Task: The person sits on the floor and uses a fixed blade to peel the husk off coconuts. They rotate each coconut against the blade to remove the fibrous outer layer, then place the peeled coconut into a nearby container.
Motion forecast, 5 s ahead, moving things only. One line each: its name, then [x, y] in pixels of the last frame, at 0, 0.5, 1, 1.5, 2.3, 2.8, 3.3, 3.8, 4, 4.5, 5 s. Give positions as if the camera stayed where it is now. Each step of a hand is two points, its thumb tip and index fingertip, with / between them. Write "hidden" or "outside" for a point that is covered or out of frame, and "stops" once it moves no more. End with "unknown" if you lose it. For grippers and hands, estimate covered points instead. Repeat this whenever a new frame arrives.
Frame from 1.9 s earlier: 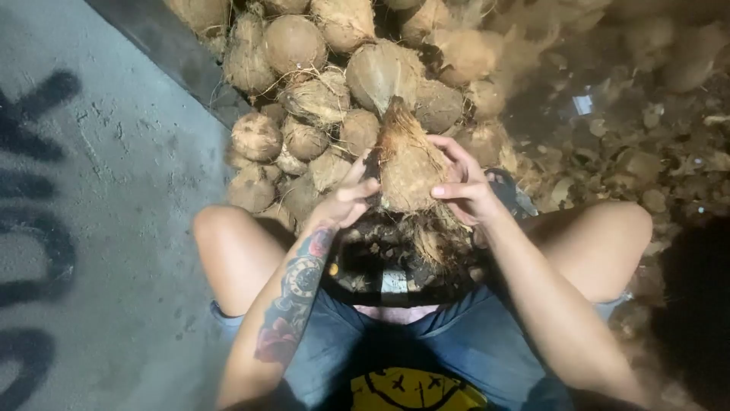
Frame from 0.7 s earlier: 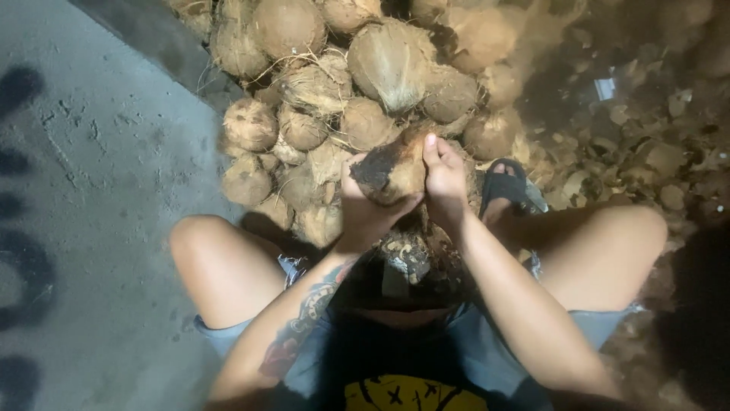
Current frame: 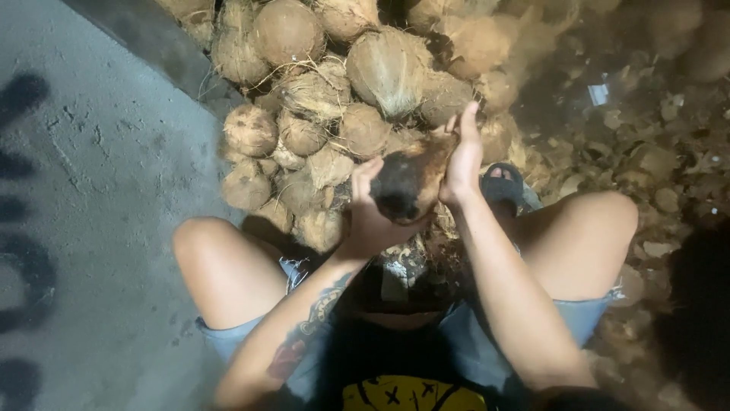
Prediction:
coconut with a dark patch: [408, 183] [405, 185] [390, 171] [385, 169] [376, 162] [355, 148] [351, 135] [374, 155] [386, 164] [374, 171] [388, 205]
left hand: [433, 217]/[384, 164] [431, 219]/[374, 169] [411, 191]/[368, 170] [417, 179]/[362, 147] [381, 169]/[355, 161] [367, 128]/[325, 153] [376, 135]/[335, 136] [376, 153]/[357, 140] [410, 154]/[392, 152] [354, 142]/[370, 142] [392, 197]/[374, 181]
right hand: [481, 105]/[450, 128] [495, 106]/[455, 117] [513, 118]/[461, 140] [415, 124]/[418, 127] [487, 109]/[453, 141] [390, 138]/[390, 163] [375, 225]/[384, 226] [406, 159]/[414, 146] [403, 174]/[414, 183] [436, 153]/[435, 140] [417, 180]/[425, 174]

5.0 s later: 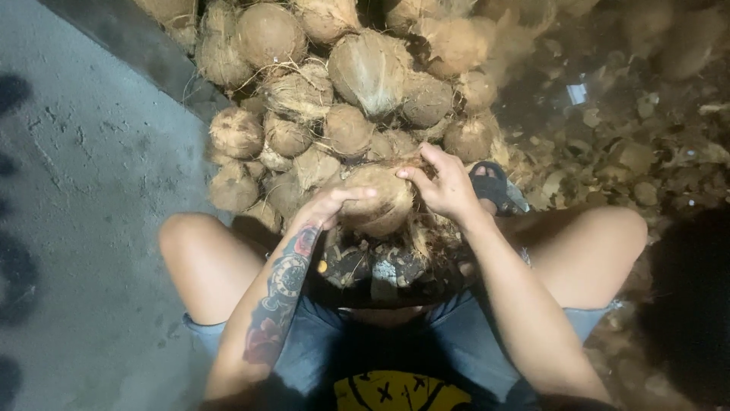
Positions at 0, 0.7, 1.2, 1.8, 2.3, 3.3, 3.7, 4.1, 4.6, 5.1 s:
coconut with a dark patch: [376, 200] [379, 190] [393, 194] [387, 193] [395, 184] [328, 179] [314, 185] [351, 190] [385, 228] [384, 213]
left hand: [380, 192]/[363, 178] [354, 180]/[361, 181] [428, 215]/[396, 172] [390, 191]/[376, 166] [400, 181]/[381, 155] [292, 169]/[311, 170] [281, 170]/[309, 171] [318, 177]/[329, 172] [413, 235]/[414, 197] [391, 242]/[396, 188]
right hand: [403, 174]/[410, 167] [398, 159]/[406, 145] [416, 128]/[420, 153] [424, 134]/[426, 147] [445, 125]/[443, 141] [494, 146]/[507, 140] [416, 252]/[418, 240] [420, 209]/[429, 208] [379, 168]/[371, 168] [417, 139]/[412, 145]

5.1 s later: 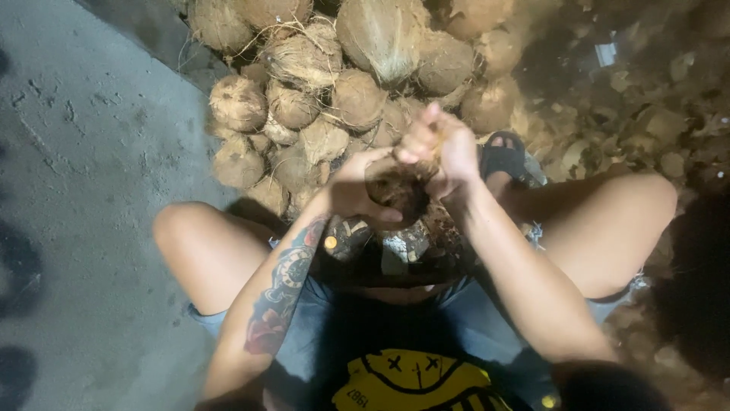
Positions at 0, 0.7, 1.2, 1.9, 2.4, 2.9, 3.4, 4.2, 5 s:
coconut with a dark patch: [396, 192] [392, 186] [346, 170] [374, 175] [358, 165] [371, 170] [357, 175] [402, 168] hidden
left hand: [404, 223]/[408, 164] [405, 215]/[395, 154] [328, 174]/[337, 165] [372, 179]/[365, 143] [327, 165]/[336, 155] [352, 160]/[362, 153] [330, 170]/[342, 168] [387, 139]/[386, 137] [654, 73]/[651, 73]
right hand: [433, 109]/[428, 117] [531, 100]/[524, 101] [436, 192]/[440, 181] [408, 140]/[405, 139] [443, 199]/[456, 194] [399, 148]/[401, 143] [446, 194]/[455, 193] [373, 190]/[424, 138] unknown

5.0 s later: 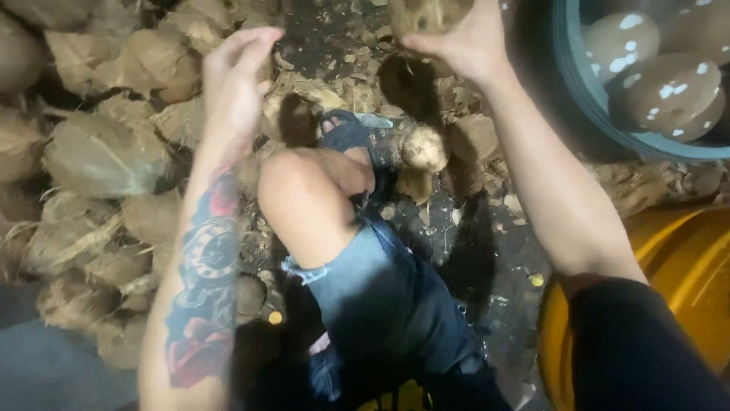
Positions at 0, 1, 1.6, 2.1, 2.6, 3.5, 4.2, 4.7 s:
large pale fibrous coconut: [244, 299] [244, 299] [244, 299] [244, 299] [244, 299] [273, 267] [181, 255] [189, 243]
left hand: [270, 36]/[282, 29] [263, 178]/[260, 176] [168, 243]/[160, 231] [118, 332]/[111, 321] [114, 403]/[114, 384] [64, 402]/[59, 382] [174, 333]/[75, 266] [172, 274]/[103, 252]

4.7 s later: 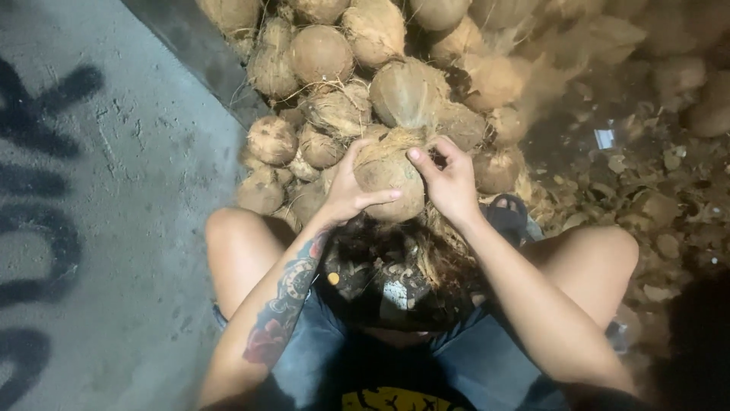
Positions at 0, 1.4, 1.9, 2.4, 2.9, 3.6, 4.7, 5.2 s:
large pale fibrous coconut: [390, 180] [387, 177] [376, 169] [375, 158] [373, 163] [380, 167] [401, 219] [408, 210]
left hand: [400, 191]/[374, 139] [377, 141]/[353, 133] [361, 138]/[354, 129] [355, 134]/[353, 130] [350, 134]/[347, 139] [350, 129]/[345, 116] [383, 238]/[408, 156] [395, 176]/[401, 171]
right hand: [409, 150]/[415, 158] [425, 167]/[428, 163] [387, 157]/[400, 134] [363, 170]/[392, 129] [431, 125]/[409, 136] [365, 160]/[399, 137] [422, 242]/[387, 204] [429, 167]/[435, 193]

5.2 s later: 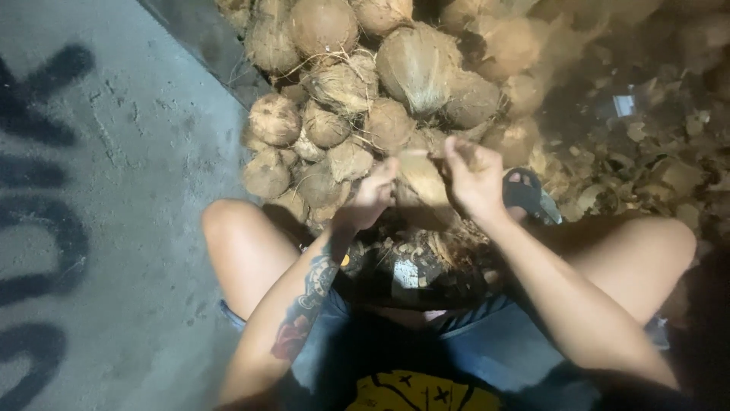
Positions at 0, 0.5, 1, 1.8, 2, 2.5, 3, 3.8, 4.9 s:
large pale fibrous coconut: [420, 190] [429, 163] [396, 183] [407, 185] [412, 186] [359, 166] [359, 166] [409, 168] [415, 174]
long strip of coconut husk: hidden hidden [434, 127] [510, 102] [530, 92] [530, 135] [474, 215] hidden hidden
left hand: [408, 155]/[412, 148] [409, 148]/[375, 147] [393, 142]/[404, 136] [409, 183]/[418, 132] [405, 185]/[415, 140] [341, 184]/[344, 153] [349, 134]/[334, 125] [393, 122]/[403, 133] [429, 203]/[408, 136]
right hand: [444, 144]/[451, 171] [499, 75]/[486, 113] [403, 124]/[413, 146] [511, 86]/[480, 118] [526, 82]/[503, 103] [552, 141]/[532, 134] [453, 230]/[463, 221] [407, 200]/[423, 133] [435, 143]/[456, 124]

